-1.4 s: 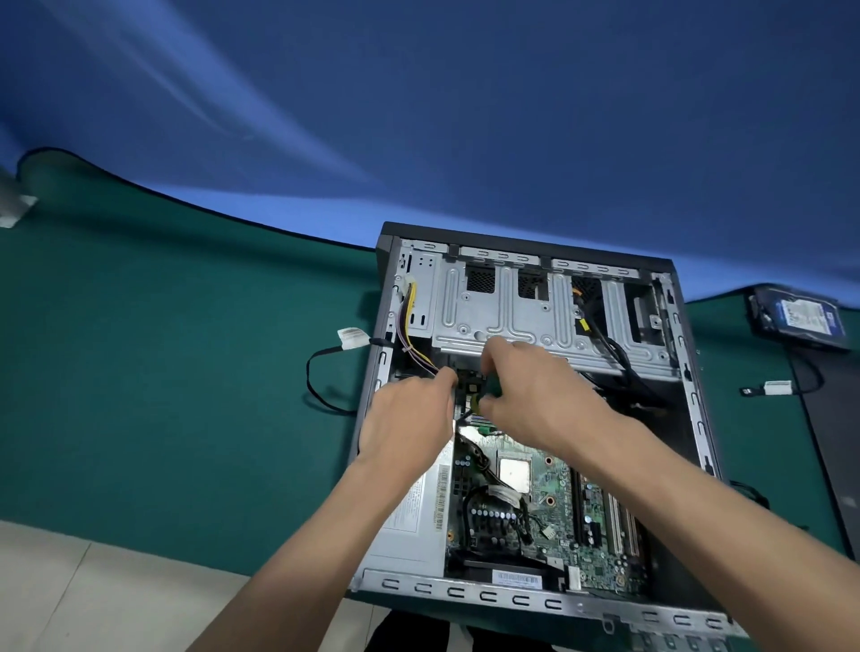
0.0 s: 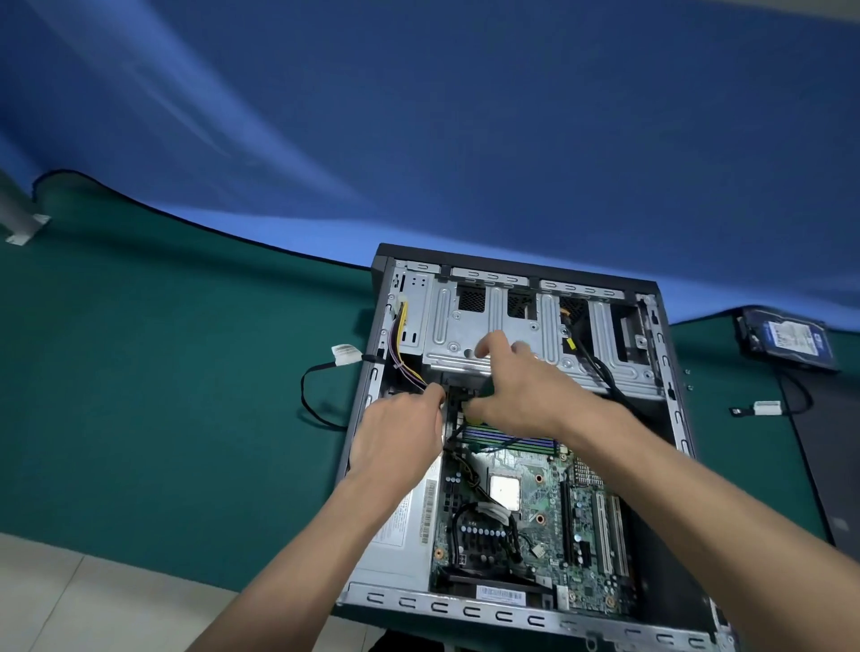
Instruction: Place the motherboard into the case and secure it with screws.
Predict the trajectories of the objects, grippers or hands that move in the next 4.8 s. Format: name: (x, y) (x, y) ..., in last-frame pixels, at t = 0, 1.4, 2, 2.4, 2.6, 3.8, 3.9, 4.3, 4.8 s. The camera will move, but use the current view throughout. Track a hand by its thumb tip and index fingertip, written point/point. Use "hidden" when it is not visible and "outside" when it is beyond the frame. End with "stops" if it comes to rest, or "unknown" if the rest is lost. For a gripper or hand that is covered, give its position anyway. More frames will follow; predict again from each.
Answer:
right hand: (465, 390)/(478, 361) (467, 381)/(491, 361) (467, 397)/(477, 362) (466, 389)/(487, 375) (471, 375)/(493, 372) (467, 382)/(481, 357) (467, 377)/(491, 362) (469, 392)/(487, 372) (464, 384)/(490, 374)

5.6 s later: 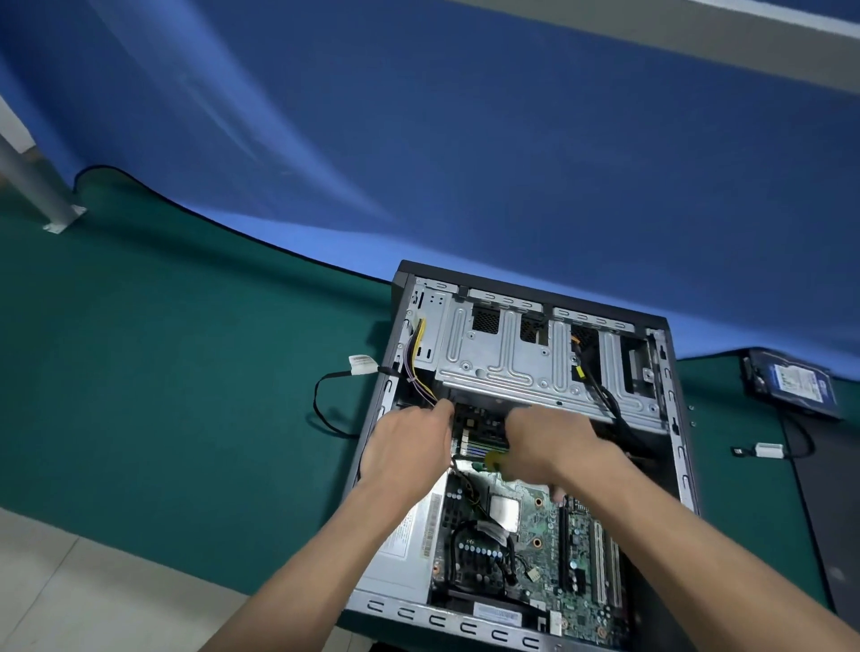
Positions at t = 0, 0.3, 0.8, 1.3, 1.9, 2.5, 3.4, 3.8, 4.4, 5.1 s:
green and yellow screwdriver: (494, 461) (542, 459) (783, 447) (725, 448) (712, 441) (817, 417) (598, 523) (594, 527) (575, 485) (617, 463)
left hand: (438, 411)/(441, 410) (454, 408)/(447, 417) (647, 398)/(647, 426) (667, 381)/(670, 405) (667, 375)/(673, 395) (741, 390)/(748, 444) (465, 436)/(489, 440) (460, 437)/(493, 442) (434, 451)/(468, 454) (432, 434)/(456, 448)
right hand: (505, 451)/(518, 455) (551, 467)/(569, 473) (741, 437)/(774, 481) (711, 448)/(714, 460) (689, 439)/(702, 460) (755, 410)/(763, 421) (591, 539)/(608, 522) (594, 545)/(596, 511) (615, 479)/(635, 472) (649, 438)/(667, 449)

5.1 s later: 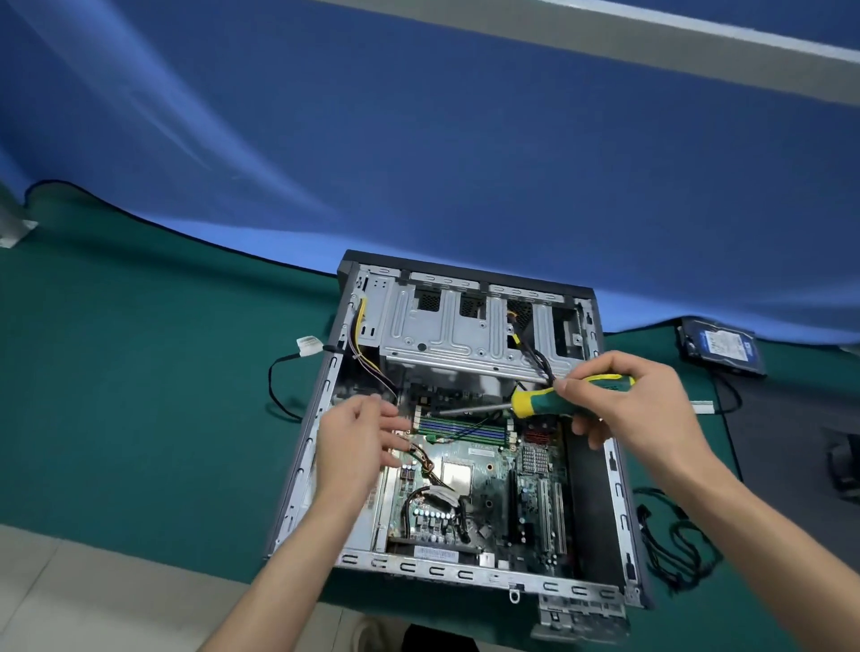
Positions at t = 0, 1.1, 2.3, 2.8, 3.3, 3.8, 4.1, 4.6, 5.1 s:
green and yellow screwdriver: (527, 403) (440, 489) (418, 493) (408, 498) (406, 501) (415, 503) stops
right hand: (552, 379)/(566, 385) (441, 467)/(455, 466) (401, 460)/(431, 454) (397, 479)/(411, 452) (395, 467)/(408, 435) (402, 459)/(430, 445) (396, 475)/(424, 442) (393, 479)/(409, 441) (400, 480)/(419, 449)

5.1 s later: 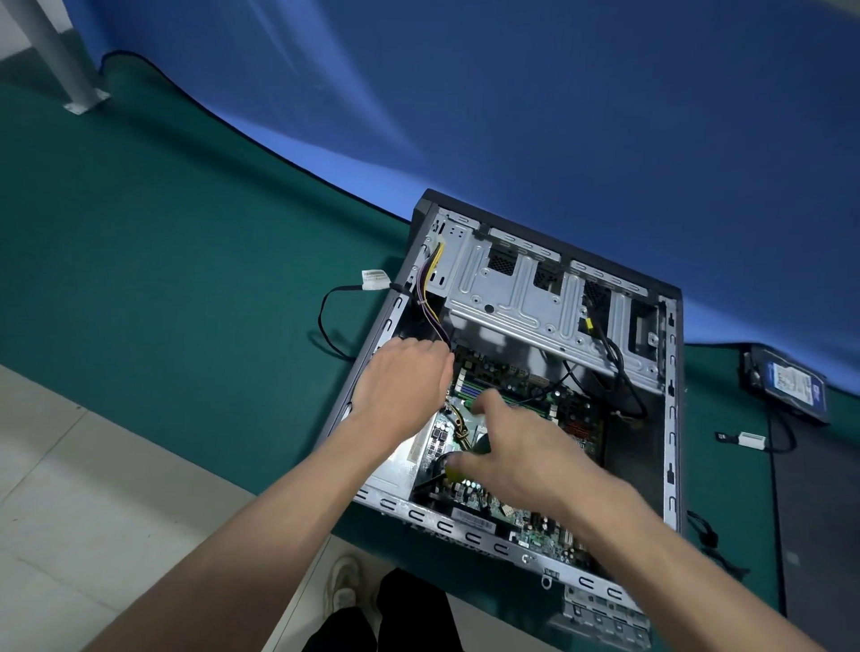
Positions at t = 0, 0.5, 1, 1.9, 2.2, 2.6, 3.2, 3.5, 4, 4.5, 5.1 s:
green and yellow screwdriver: (460, 465) (458, 459) (461, 464) (461, 466) (463, 465) (463, 470) (520, 425) (546, 338) (481, 304) (507, 290) (511, 287)
yellow and black power cable bundle: (422, 294) (422, 293) (423, 295) (423, 295) (423, 296) (423, 293) (422, 293) (424, 293) (426, 292) (428, 288) (447, 302)
left hand: (446, 345)/(435, 365) (446, 347)/(435, 367) (446, 346)/(436, 365) (445, 346)/(435, 366) (446, 346)/(436, 365) (446, 345)/(435, 365) (446, 346)/(436, 365) (448, 347)/(438, 373) (448, 345)/(436, 369) (448, 345)/(439, 368) (454, 265)/(448, 265)
right hand: (452, 439)/(473, 412) (444, 435)/(474, 419) (448, 426)/(490, 420) (458, 415)/(482, 415) (452, 437)/(478, 412) (468, 425)/(484, 435) (555, 395)/(553, 413) (598, 349)/(581, 349) (528, 314)/(522, 289) (543, 309)/(544, 285) (564, 323)/(571, 295)

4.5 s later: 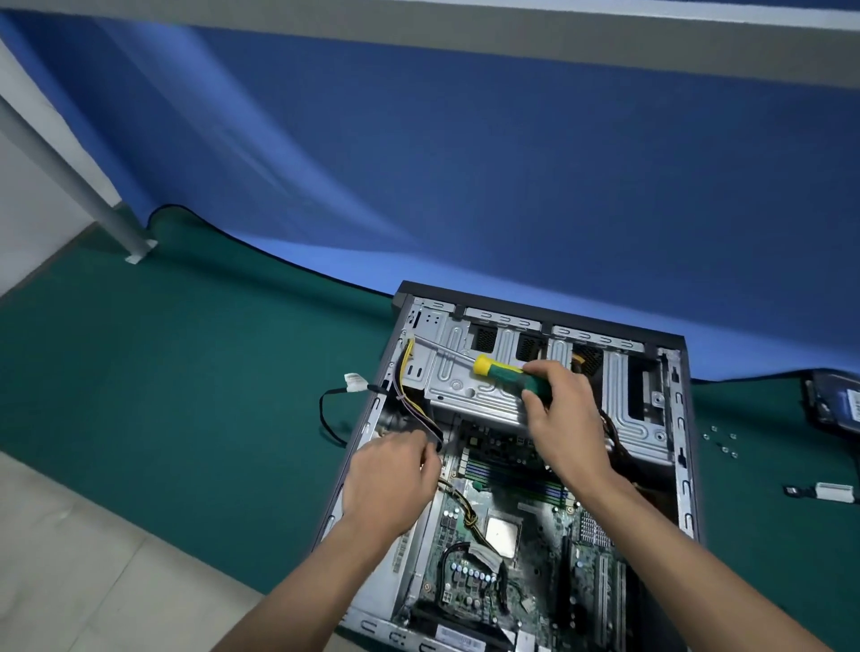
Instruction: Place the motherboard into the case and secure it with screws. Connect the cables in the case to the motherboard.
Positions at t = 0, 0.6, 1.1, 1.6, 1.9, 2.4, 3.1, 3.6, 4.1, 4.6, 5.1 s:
yellow and black power cable bundle: (402, 384) (421, 397) (506, 463) (518, 452) (503, 437) (522, 431) (513, 429) stops
left hand: (428, 439)/(421, 464) (422, 359)/(418, 359) (511, 451)/(525, 443) (483, 473)/(493, 477) (476, 498)/(486, 469) (490, 508)/(495, 482) (493, 506)/(498, 479) (493, 508)/(494, 486) (494, 498)/(496, 481) (489, 491)/(497, 462) (519, 496)/(521, 500)
right hand: (521, 388)/(519, 363) (541, 403)/(545, 372) (506, 471)/(516, 460) (544, 488)/(544, 500) (535, 467)/(535, 467) (570, 447)/(579, 459) (560, 443)/(558, 438) (562, 448)/(559, 443) (566, 448)/(565, 445) (557, 451)/(562, 448) (551, 493)/(548, 478)

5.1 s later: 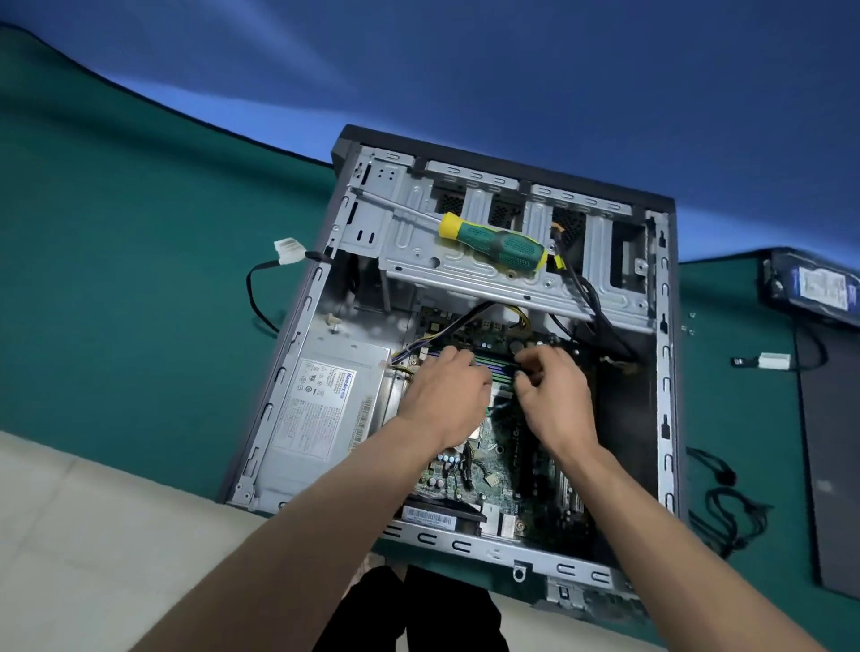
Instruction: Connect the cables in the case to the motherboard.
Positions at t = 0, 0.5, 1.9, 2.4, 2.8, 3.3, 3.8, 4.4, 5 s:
yellow and black power cable bundle: (473, 311) (473, 311) (473, 311) (473, 311) (452, 322) (424, 354) (432, 360) stops
thin black cable with blue connector: (508, 366) (527, 376) (497, 368) (504, 325) (502, 321) (487, 321) (444, 307) stops
left hand: (487, 377)/(488, 382) (505, 381)/(504, 385) (467, 356)/(483, 363) (458, 308)/(452, 323) (402, 348)/(422, 344) (395, 338)/(403, 337) (396, 336)/(401, 351) (397, 340)/(402, 346) (396, 339)/(405, 338)
right hand: (519, 373)/(516, 359) (520, 376)/(514, 355) (475, 373)/(468, 382) (468, 328)/(463, 316) (460, 324)/(455, 323) (443, 327)/(444, 330) (440, 320)/(458, 354) (435, 322)/(438, 334) (432, 317)/(435, 339)

